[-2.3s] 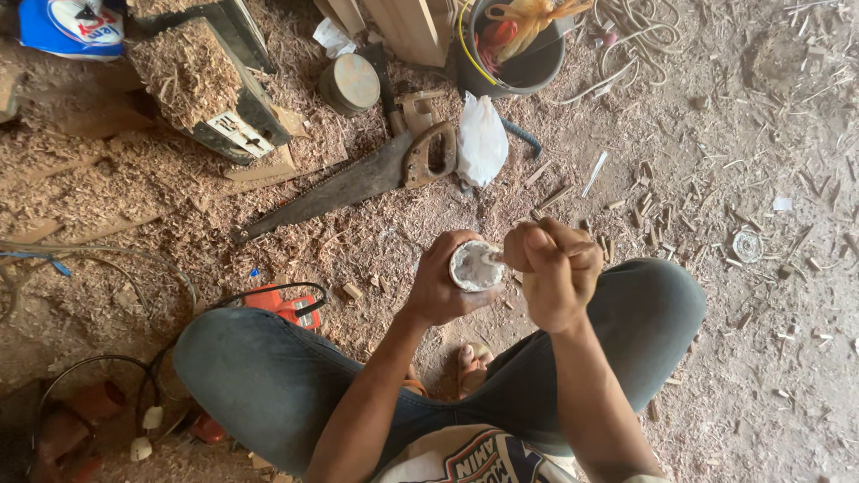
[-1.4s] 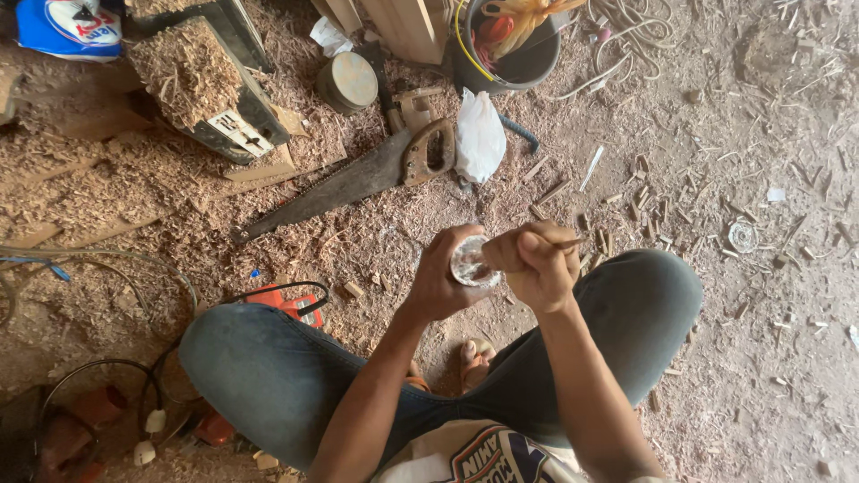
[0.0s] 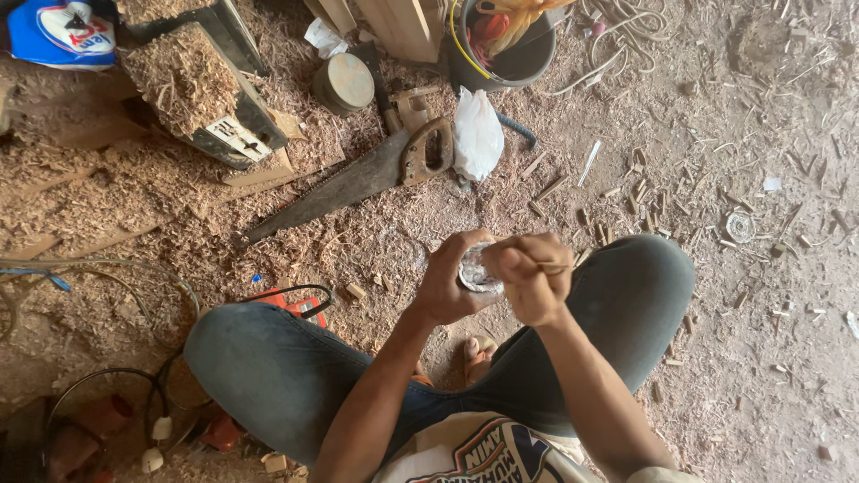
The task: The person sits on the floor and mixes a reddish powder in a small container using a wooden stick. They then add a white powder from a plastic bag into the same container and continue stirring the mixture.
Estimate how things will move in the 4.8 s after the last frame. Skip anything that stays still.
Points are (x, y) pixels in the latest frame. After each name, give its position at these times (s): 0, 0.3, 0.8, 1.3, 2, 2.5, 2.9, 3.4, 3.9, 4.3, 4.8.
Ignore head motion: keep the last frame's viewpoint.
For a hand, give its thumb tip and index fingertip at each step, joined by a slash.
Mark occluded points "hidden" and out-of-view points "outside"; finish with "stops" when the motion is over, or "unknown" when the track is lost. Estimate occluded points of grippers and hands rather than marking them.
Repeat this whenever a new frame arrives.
small round mixing cup: (481, 268) (479, 268) (487, 271) (483, 272) (486, 285) (485, 273) (483, 268) (483, 274) (480, 268) (485, 288) (470, 342)
wooden stirring stick: (532, 264) (562, 267) (551, 264) (565, 257) (559, 268) (564, 262) (574, 261) (562, 248) (567, 322) (526, 280) (520, 332)
left hand: (497, 287)/(486, 235) (499, 285)/(486, 233) (504, 288)/(493, 239) (501, 292)/(491, 240) (496, 319)/(503, 258) (505, 281)/(485, 241) (496, 284)/(476, 234) (498, 303)/(485, 242) (496, 286)/(479, 236) (505, 313)/(496, 247) (473, 377)/(493, 348)
right hand: (522, 254)/(531, 286) (562, 253)/(564, 287) (575, 236)/(572, 273) (564, 244)/(562, 280) (543, 266)/(567, 285) (605, 218)/(605, 256) (607, 234)/(599, 272) (569, 217)/(582, 236) (550, 326)/(567, 346) (510, 283)/(543, 289) (528, 383)/(550, 347)

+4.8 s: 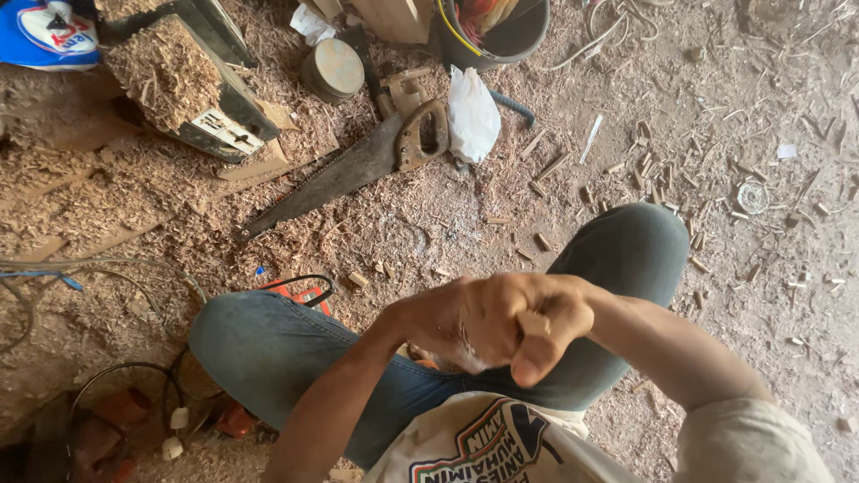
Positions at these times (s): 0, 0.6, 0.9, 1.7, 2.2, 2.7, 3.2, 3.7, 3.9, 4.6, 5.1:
small round mixing cup: (472, 333) (487, 292) (496, 293) (497, 283) (501, 276) (492, 276) (483, 274) (482, 277) (481, 278) (471, 279) (469, 280)
wooden stirring stick: (517, 325) (557, 280) (583, 262) (610, 262) (460, 338) (447, 349) (561, 330) (564, 313) (545, 331) (546, 290) (534, 328)
left hand: (476, 368)/(496, 339) (495, 324)/(508, 267) (498, 311)/(507, 263) (496, 300)/(500, 252) (519, 296)/(502, 248) (515, 281)/(489, 237) (504, 292)/(487, 242) (496, 296)/(486, 240) (495, 300)/(483, 241) (478, 293)/(468, 245) (469, 300)/(467, 245)
right hand: (525, 377)/(549, 339) (544, 261)/(552, 301) (599, 224)/(593, 264) (652, 221)/(646, 266) (414, 344)/(441, 357) (392, 368)/(426, 385) (559, 347)/(579, 363) (567, 315)/(580, 341) (540, 340)/(567, 353) (559, 278)/(559, 310) (532, 338)/(532, 350)

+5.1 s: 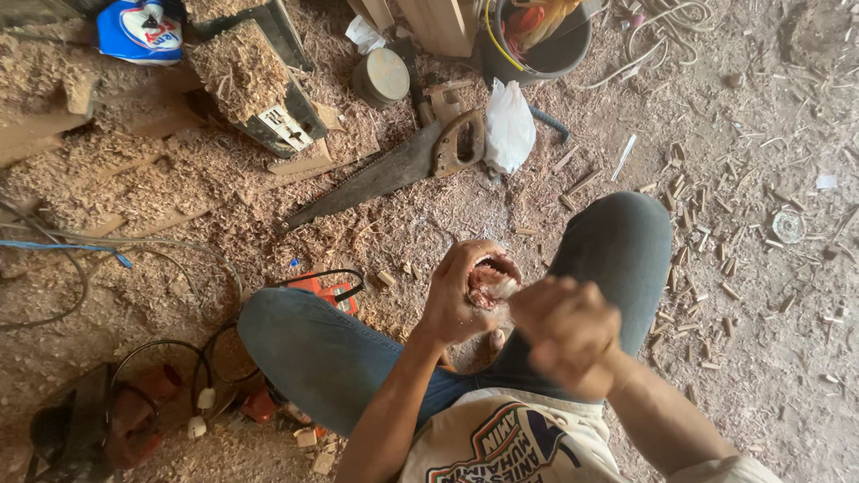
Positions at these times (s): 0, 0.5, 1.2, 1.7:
wooden stirring stick: (557, 326) (553, 343) (579, 345) (522, 385)
left hand: (492, 302)/(493, 247) (508, 306)/(496, 248) (512, 300)/(494, 247) (509, 273)/(478, 237)
right hand: (555, 334)/(554, 348) (548, 372)/(584, 371) (575, 375)/(611, 380) (507, 435)/(544, 432)

